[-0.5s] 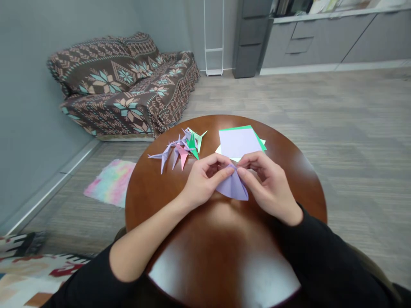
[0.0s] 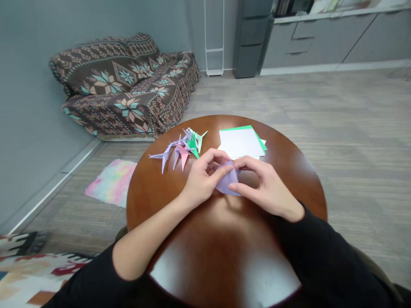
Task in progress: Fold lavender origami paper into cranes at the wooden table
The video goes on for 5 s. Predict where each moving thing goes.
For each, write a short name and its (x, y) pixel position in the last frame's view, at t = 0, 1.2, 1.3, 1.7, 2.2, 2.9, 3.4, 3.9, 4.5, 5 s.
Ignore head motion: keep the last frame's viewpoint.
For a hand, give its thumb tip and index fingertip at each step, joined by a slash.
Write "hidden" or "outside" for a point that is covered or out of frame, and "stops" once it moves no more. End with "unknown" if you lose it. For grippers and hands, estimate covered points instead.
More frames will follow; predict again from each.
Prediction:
left hand: (233, 166)/(229, 162) (230, 163)/(226, 164) (228, 162)/(227, 163) (231, 171)/(236, 165) (228, 167)/(230, 166) (230, 167)/(232, 168) (231, 168)/(235, 169) (235, 172)/(238, 172) (233, 172)/(232, 172) (233, 170)/(231, 171)
right hand: (229, 182)/(230, 175) (237, 173)/(236, 173) (237, 172)/(235, 173) (239, 170)/(234, 171) (239, 172)/(236, 169) (235, 173)/(235, 170) (239, 170)/(238, 175) (236, 174)/(235, 177) stops

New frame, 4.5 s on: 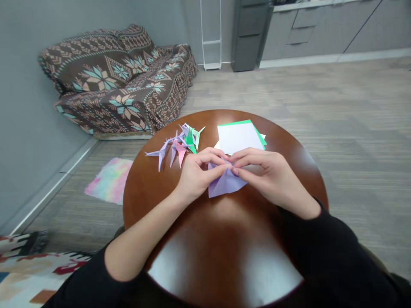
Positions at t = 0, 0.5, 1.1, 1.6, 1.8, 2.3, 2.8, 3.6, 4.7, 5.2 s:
folded lavender origami paper: (225, 181) (224, 182) (225, 180) (225, 181) (224, 182) (225, 183) (226, 183) (231, 181) (233, 186) (236, 178)
left hand: (231, 168)/(230, 169) (231, 166)/(229, 167) (229, 163)/(228, 161) (230, 167)/(230, 166) (232, 169)/(231, 167) (234, 169)/(231, 168) (232, 169)/(232, 169) (231, 165)/(228, 165) (229, 171)/(227, 172) (227, 162)/(224, 160)
right hand: (233, 170)/(231, 175) (233, 170)/(230, 177) (235, 171)/(232, 178) (234, 172)/(232, 179) (233, 172)/(232, 178) (233, 174)/(231, 180) (233, 172)/(233, 179) (232, 167)/(234, 166) (233, 171)/(233, 177) (239, 163)/(239, 167)

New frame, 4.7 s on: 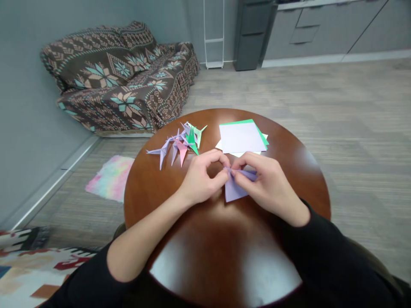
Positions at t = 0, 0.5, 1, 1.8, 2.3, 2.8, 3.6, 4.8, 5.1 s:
folded lavender origami paper: (236, 186) (239, 178) (238, 177) (233, 176) (233, 177) (228, 178) (229, 173) (230, 164) (229, 161)
left hand: (231, 171)/(230, 171) (230, 161)/(227, 159) (233, 164)/(232, 165) (225, 165)/(228, 168) (229, 168)/(231, 172) (233, 169)/(234, 171) (230, 170)/(232, 174) (230, 168)/(235, 171) (230, 166)/(231, 167)
right hand: (235, 171)/(235, 176) (241, 163)/(241, 166) (241, 163)/(240, 167) (242, 161)/(240, 164) (239, 168)/(236, 172) stops

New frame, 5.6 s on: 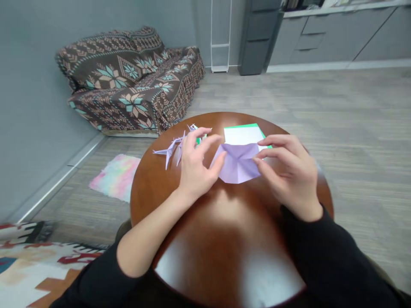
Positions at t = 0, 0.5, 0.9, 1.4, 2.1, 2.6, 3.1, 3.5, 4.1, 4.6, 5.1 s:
folded lavender origami paper: (238, 163) (239, 173) (240, 189) (244, 182) (242, 179) (246, 176) (248, 173) (242, 172) (238, 165) (239, 159) (240, 155)
left hand: (222, 152)/(222, 142) (235, 160)/(241, 159) (247, 181)/(239, 178) (243, 173)/(235, 170) (237, 168)/(237, 162) (235, 170)/(235, 172) (238, 172)/(235, 173) (241, 171)/(240, 171) (236, 166)/(234, 165) (235, 162)/(231, 161) (230, 157)/(232, 161)
right hand: (258, 159)/(257, 162) (254, 159)/(254, 163) (243, 170)/(246, 167) (244, 175)/(247, 152) (247, 168)/(252, 163) (245, 174)/(247, 163) (249, 172)/(252, 161) (247, 172)/(250, 162) (253, 166)/(258, 158) (254, 163)/(256, 157) (259, 160)/(259, 165)

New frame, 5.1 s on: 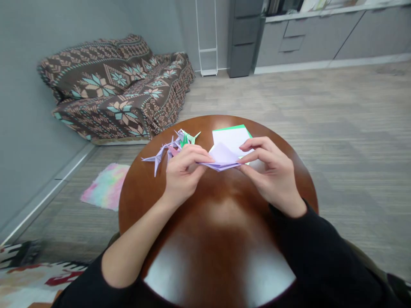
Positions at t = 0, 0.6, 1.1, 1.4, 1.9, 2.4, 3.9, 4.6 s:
folded lavender origami paper: (222, 158) (218, 170) (214, 179) (215, 180) (217, 183) (222, 176) (225, 170) (226, 170)
left hand: (212, 161)/(214, 165) (218, 171)/(215, 170) (222, 177)/(220, 176) (223, 177)/(219, 180) (217, 168)/(214, 173) (218, 169)/(216, 169) (222, 173)/(224, 175) (221, 173)/(222, 172)
right hand: (241, 162)/(240, 167) (229, 172)/(230, 173) (220, 182)/(222, 184) (220, 180)/(223, 184) (222, 180)/(225, 181) (231, 169)/(233, 170) (236, 169)/(235, 174) (234, 169)/(233, 174)

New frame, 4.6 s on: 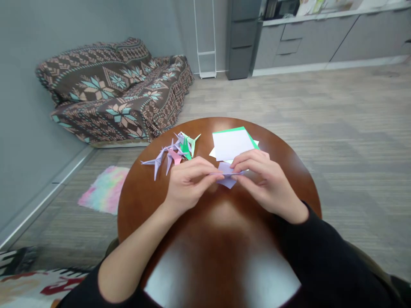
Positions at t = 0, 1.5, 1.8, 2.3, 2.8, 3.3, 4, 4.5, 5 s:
folded lavender origami paper: (228, 175) (219, 177) (220, 177) (223, 181) (227, 187) (225, 178) (232, 177) (232, 179) (229, 185)
left hand: (223, 177)/(225, 177) (220, 172)/(214, 165) (220, 172)/(216, 168) (223, 172)/(219, 168) (228, 180)/(225, 176) (227, 176)/(223, 171) (230, 182)/(224, 176) (230, 183)/(226, 181) (228, 184)/(224, 175)
right hand: (236, 173)/(236, 178) (230, 175)/(232, 182) (232, 174)/(234, 176) (233, 171)/(237, 178) (232, 174)/(247, 169) (231, 179)/(236, 164) (239, 171)/(250, 158) (234, 181)/(235, 178) (236, 183)/(234, 185)

